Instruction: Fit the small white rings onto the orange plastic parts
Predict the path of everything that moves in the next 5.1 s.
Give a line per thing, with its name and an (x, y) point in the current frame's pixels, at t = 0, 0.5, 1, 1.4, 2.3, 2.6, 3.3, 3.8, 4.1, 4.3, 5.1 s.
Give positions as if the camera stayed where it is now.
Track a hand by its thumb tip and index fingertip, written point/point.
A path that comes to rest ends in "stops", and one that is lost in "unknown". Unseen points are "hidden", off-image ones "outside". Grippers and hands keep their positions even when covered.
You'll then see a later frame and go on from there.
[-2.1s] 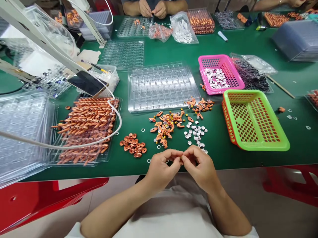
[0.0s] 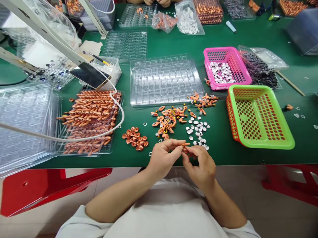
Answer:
small orange plastic part: (185, 148) (184, 149) (184, 150) (185, 152) (187, 160) (187, 160) (186, 160) (186, 161) (185, 161) (184, 159) (185, 162)
left hand: (184, 146)/(186, 144) (183, 148)/(187, 145) (182, 151)/(188, 145) (183, 154)/(185, 153) (183, 163)/(189, 162) (182, 163)/(189, 162) (182, 162)/(189, 163) (181, 163)/(188, 162) (181, 163)/(188, 163) (179, 160)/(186, 161) (181, 163)/(186, 163)
right hand: (186, 153)/(186, 150) (185, 154)/(185, 150) (185, 153)/(186, 149) (185, 156)/(186, 152) (188, 164)/(188, 157) (188, 164)/(187, 158) (187, 165)/(187, 158) (186, 166)/(187, 159) (186, 166)/(185, 159) stops

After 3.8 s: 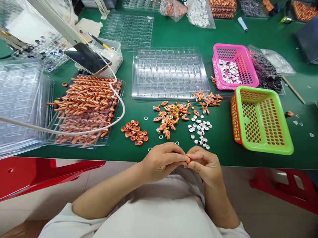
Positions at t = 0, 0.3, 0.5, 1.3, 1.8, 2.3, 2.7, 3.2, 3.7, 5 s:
small orange plastic part: (188, 160) (187, 160) (186, 158) (187, 161) (187, 158) (187, 157) (186, 156) (190, 150) (191, 155) (189, 156)
left hand: (183, 161)/(191, 162) (183, 161)/(190, 162) (181, 159)/(188, 160) (183, 162)/(189, 162) (182, 159)/(188, 159) (179, 159)/(188, 160) (179, 158)/(188, 159) (184, 150)/(191, 149) (184, 156)/(194, 155) (181, 157)/(193, 155)
right hand: (188, 165)/(189, 158) (187, 164)/(187, 158) (188, 163)/(186, 157) (188, 164)/(187, 159) (188, 163)/(186, 156) (187, 162)/(187, 158) (186, 161)/(186, 157) (191, 153)/(190, 148) (193, 159)/(191, 154) (191, 160)/(190, 154)

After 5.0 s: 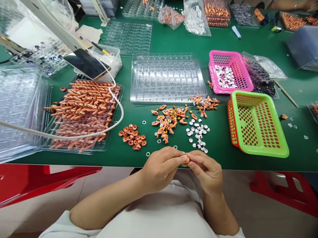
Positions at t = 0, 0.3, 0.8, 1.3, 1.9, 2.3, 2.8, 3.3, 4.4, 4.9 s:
small orange plastic part: (187, 160) (188, 160) (187, 159) (187, 158) (187, 159) (187, 161) (188, 159) (188, 156) (184, 152) (185, 152)
left hand: (179, 162)/(191, 160) (179, 162)/(192, 160) (179, 162)/(190, 159) (177, 161)/(189, 158) (177, 161)/(190, 159) (178, 164)/(191, 161) (181, 163)/(191, 160) (186, 159)/(191, 156) (186, 154)/(185, 152) (188, 160)/(186, 157)
right hand: (189, 164)/(188, 158) (188, 165)/(188, 158) (188, 164)/(188, 159) (188, 163)/(186, 158) (188, 164)/(186, 158) (188, 165)/(188, 160) (190, 165)/(189, 159) (191, 162)/(190, 155) (188, 160)/(184, 153) (189, 158)/(189, 155)

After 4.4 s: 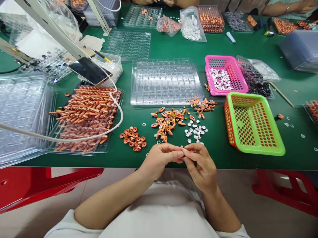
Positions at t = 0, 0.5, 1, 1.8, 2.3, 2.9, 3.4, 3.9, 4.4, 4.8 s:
small orange plastic part: (183, 152) (183, 151) (184, 157) (184, 154) (185, 153) (185, 153) (185, 155) (185, 159) stops
left hand: (185, 153)/(183, 151) (186, 159)/(185, 156) (183, 162)/(181, 158) (182, 158)/(185, 159) (183, 158)/(186, 157) (185, 159)/(187, 157) (185, 159)/(187, 159) (187, 165)/(187, 155) (186, 159)/(183, 157) (186, 155)/(183, 157)
right hand: (187, 159)/(182, 152) (188, 158)/(187, 154) stops

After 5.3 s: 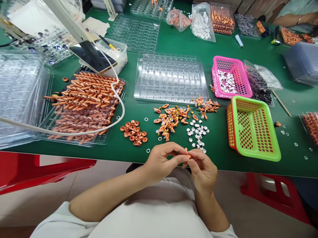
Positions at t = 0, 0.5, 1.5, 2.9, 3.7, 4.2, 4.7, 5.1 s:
small orange plastic part: (187, 155) (189, 160) (187, 159) (186, 156) (187, 154) (185, 151) (183, 148) (184, 147)
left hand: (190, 158)/(187, 155) (185, 162)/(191, 162) (180, 160)/(189, 161) (180, 159)/(191, 156) (182, 157)/(191, 155) (186, 152)/(187, 153) (185, 149)/(184, 149) (186, 151)/(183, 150)
right hand: (190, 160)/(190, 154) (193, 163)/(190, 156) (188, 164)/(187, 156) (186, 160)/(184, 155) (188, 159)/(185, 152) (187, 157)/(185, 147) stops

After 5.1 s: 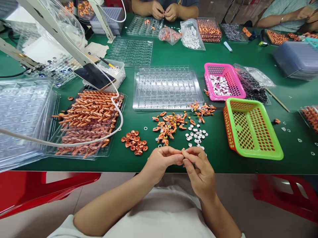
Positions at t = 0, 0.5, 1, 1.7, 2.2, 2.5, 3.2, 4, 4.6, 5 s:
right hand: (187, 162)/(182, 153) (186, 160)/(184, 157) (188, 163)/(187, 159) (187, 162)/(187, 157) (189, 163)/(188, 158) (189, 162)/(189, 155) (191, 161)/(188, 154) stops

